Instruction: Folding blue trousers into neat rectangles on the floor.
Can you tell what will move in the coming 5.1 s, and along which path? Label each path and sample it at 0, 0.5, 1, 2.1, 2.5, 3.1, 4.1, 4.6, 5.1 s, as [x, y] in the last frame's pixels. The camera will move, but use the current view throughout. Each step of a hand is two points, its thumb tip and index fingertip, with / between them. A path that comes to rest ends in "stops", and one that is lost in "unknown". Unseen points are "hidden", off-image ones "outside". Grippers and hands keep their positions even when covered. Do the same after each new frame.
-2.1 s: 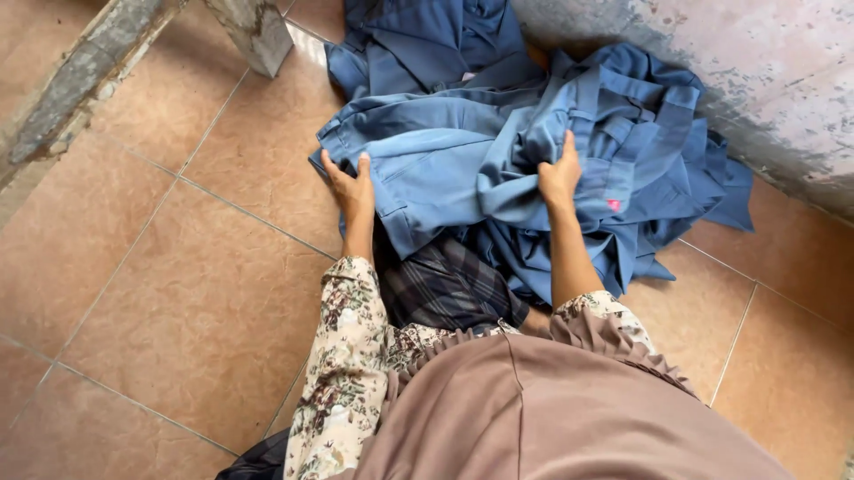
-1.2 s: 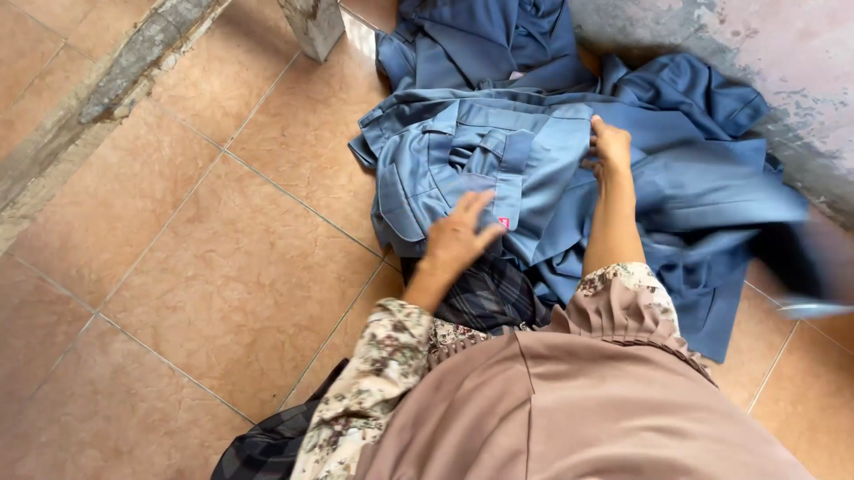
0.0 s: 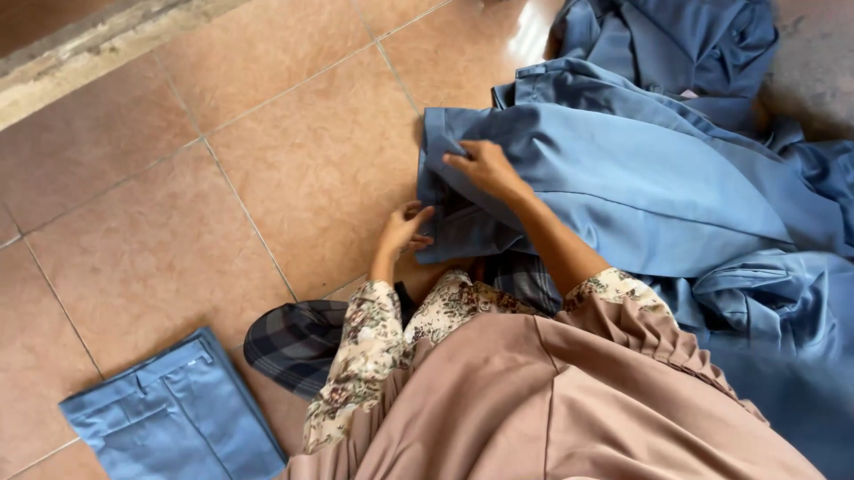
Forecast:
blue trousers: [614, 193] [581, 184] [554, 183] [486, 175] [397, 198] [358, 220] [280, 253] [262, 258] [255, 251]
left hand: [432, 207]/[416, 204] [434, 241]/[425, 245] [365, 212]/[366, 214] [266, 175]/[259, 185] [168, 227]/[149, 240] [269, 301]/[268, 295] [140, 341]/[163, 324] [213, 317]/[228, 323] [160, 312]/[179, 312]
right hand: [446, 162]/[453, 153] [419, 172]/[416, 161] [383, 223]/[378, 208] [471, 237]/[447, 203] [436, 255]/[409, 220] [402, 245]/[395, 236] [431, 275]/[401, 253] [429, 193]/[427, 204] [420, 189]/[416, 183]

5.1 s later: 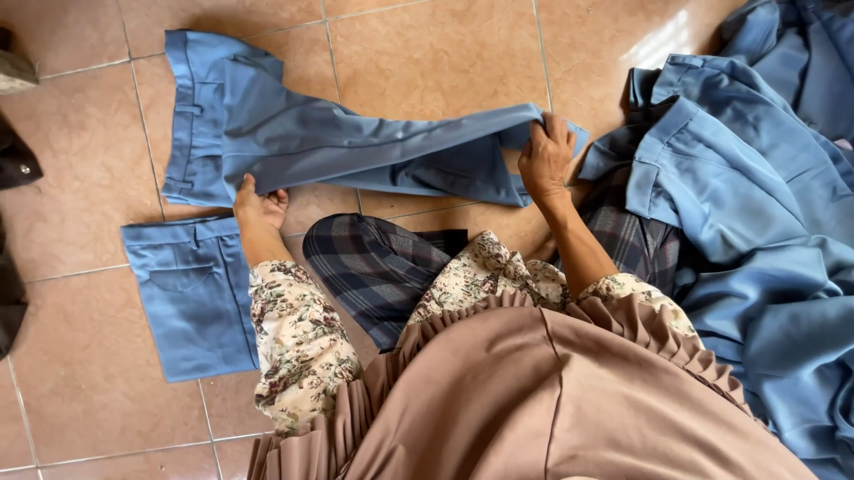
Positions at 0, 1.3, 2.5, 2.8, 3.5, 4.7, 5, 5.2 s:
blue trousers: [347, 144] [350, 149] [364, 121] [356, 152] [361, 147] [437, 141] [392, 132] [378, 142]
left hand: [243, 172]/[258, 179] [217, 173]/[233, 176] [205, 164]/[211, 180] [247, 208]/[227, 231] [419, 206]/[408, 175] [518, 232]/[518, 210] [392, 172]/[408, 180] [384, 171]/[375, 190]
right hand: [531, 136]/[529, 128] [485, 211]/[494, 198] [583, 138]/[560, 147] [552, 189]/[550, 172] [562, 175]/[571, 169] [678, 99]/[681, 79] [448, 153]/[457, 115] [492, 167]/[498, 150]

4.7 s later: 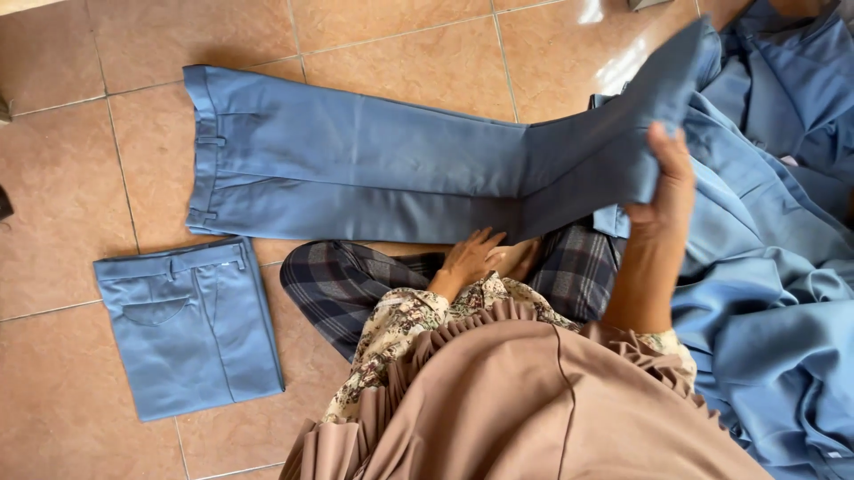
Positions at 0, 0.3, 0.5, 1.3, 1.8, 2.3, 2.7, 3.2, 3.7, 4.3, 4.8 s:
blue trousers: [427, 167] [381, 156] [366, 165] [416, 155] [444, 160] [427, 165] [431, 170] [395, 189] [372, 150] [413, 157] [417, 158]
left hand: [504, 253]/[504, 231] [381, 194]/[396, 202] [372, 193]/[362, 212] [439, 222]/[424, 201] [362, 199]/[379, 198] [359, 213]/[341, 204] [386, 231]/[361, 224] [358, 233]/[362, 229] [406, 120]/[388, 101] [333, 212]/[331, 202] [354, 222]/[350, 222]
right hand: [653, 131]/[654, 113] [438, 178]/[446, 141] [479, 191]/[483, 174] [558, 166]/[567, 139] [418, 194]/[415, 155] [468, 248]/[469, 217] [471, 246]/[485, 207] [473, 252]/[458, 214] [452, 222]/[455, 211] [479, 236]/[481, 236] [495, 226]/[498, 225]

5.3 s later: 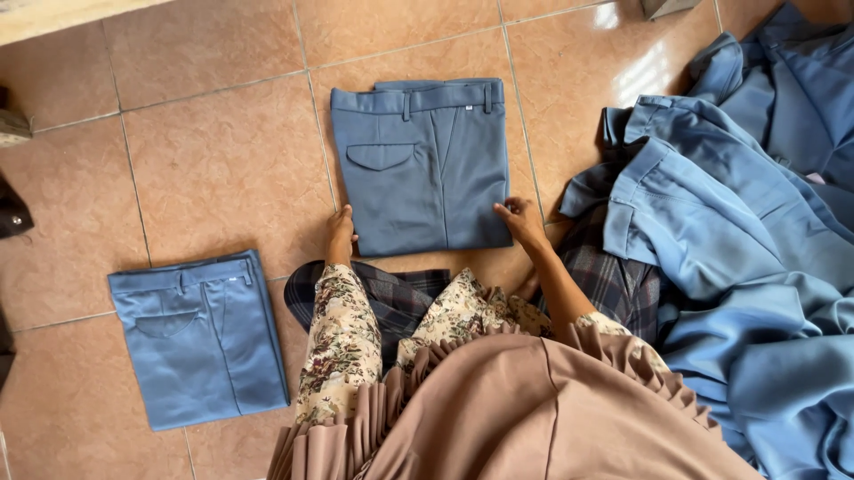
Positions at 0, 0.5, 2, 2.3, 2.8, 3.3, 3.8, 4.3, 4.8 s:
blue trousers: [423, 169] [422, 183] [434, 189] [433, 206] [308, 237] [216, 351] [227, 352] [230, 354] [199, 362]
left hand: [347, 206]/[346, 210] [351, 182]/[339, 186] [442, 258]/[429, 263] [429, 259]/[415, 264] [247, 337]/[246, 327] [275, 418]/[271, 429] [273, 419]/[271, 428] [276, 427]/[259, 451] [214, 409]/[169, 437]
right hand: [494, 204]/[504, 202] [494, 166]/[517, 150] [495, 230]/[496, 243] [519, 191]/[517, 193] [326, 167]/[319, 156] [253, 293]/[264, 275] [236, 302]/[249, 266] [270, 294]/[271, 265] [241, 324]/[208, 306]

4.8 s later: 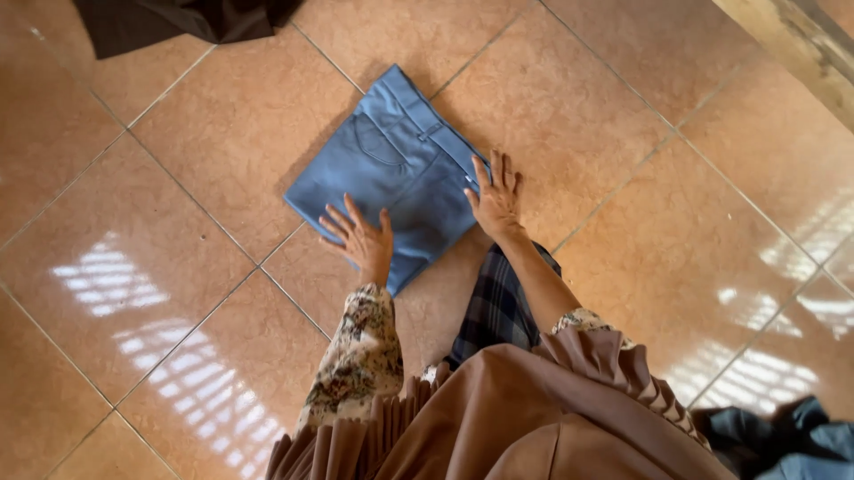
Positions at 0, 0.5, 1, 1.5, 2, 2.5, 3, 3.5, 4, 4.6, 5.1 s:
left hand: [384, 215]/[345, 196] [554, 191]/[536, 151] [698, 285]/[711, 242] outside outside outside outside outside outside [718, 357]/[716, 338] [711, 401]/[661, 358]
right hand: [467, 189]/[475, 155] [591, 212]/[620, 183] [733, 321]/[781, 314] outside outside outside outside outside outside outside [663, 412]/[703, 411]

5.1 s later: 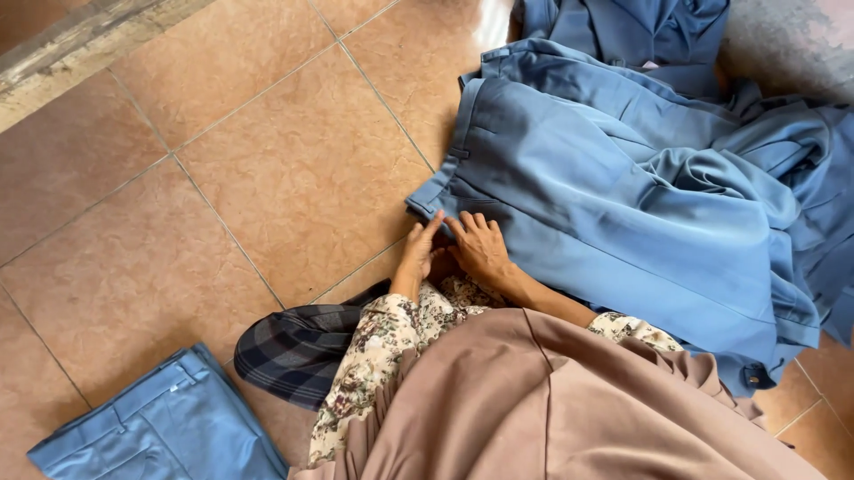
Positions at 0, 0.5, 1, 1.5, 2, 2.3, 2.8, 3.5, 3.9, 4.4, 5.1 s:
blue trousers: [614, 220] [535, 195] [452, 205] [349, 252] [338, 251] [327, 245] [265, 243] [239, 265] [241, 264] [211, 252] [227, 264]
left hand: [442, 208]/[420, 220] [342, 181]/[336, 186] [260, 261]/[262, 267] [86, 364]/[72, 367] [286, 287]/[273, 277] [274, 296]/[252, 277] [228, 306]/[193, 294] [303, 268]/[303, 273] [333, 269]/[339, 276] [172, 250]/[145, 250] [293, 279]/[277, 271]
right hand: [453, 247]/[449, 218] [451, 238]/[435, 209] [402, 249]/[377, 231] [374, 299]/[332, 281] [396, 256]/[391, 242] [392, 238]/[389, 209] [337, 210]/[312, 186] [454, 199]/[470, 160] [434, 146]/[446, 143] [362, 57]/[358, 45] [426, 177]/[447, 160]

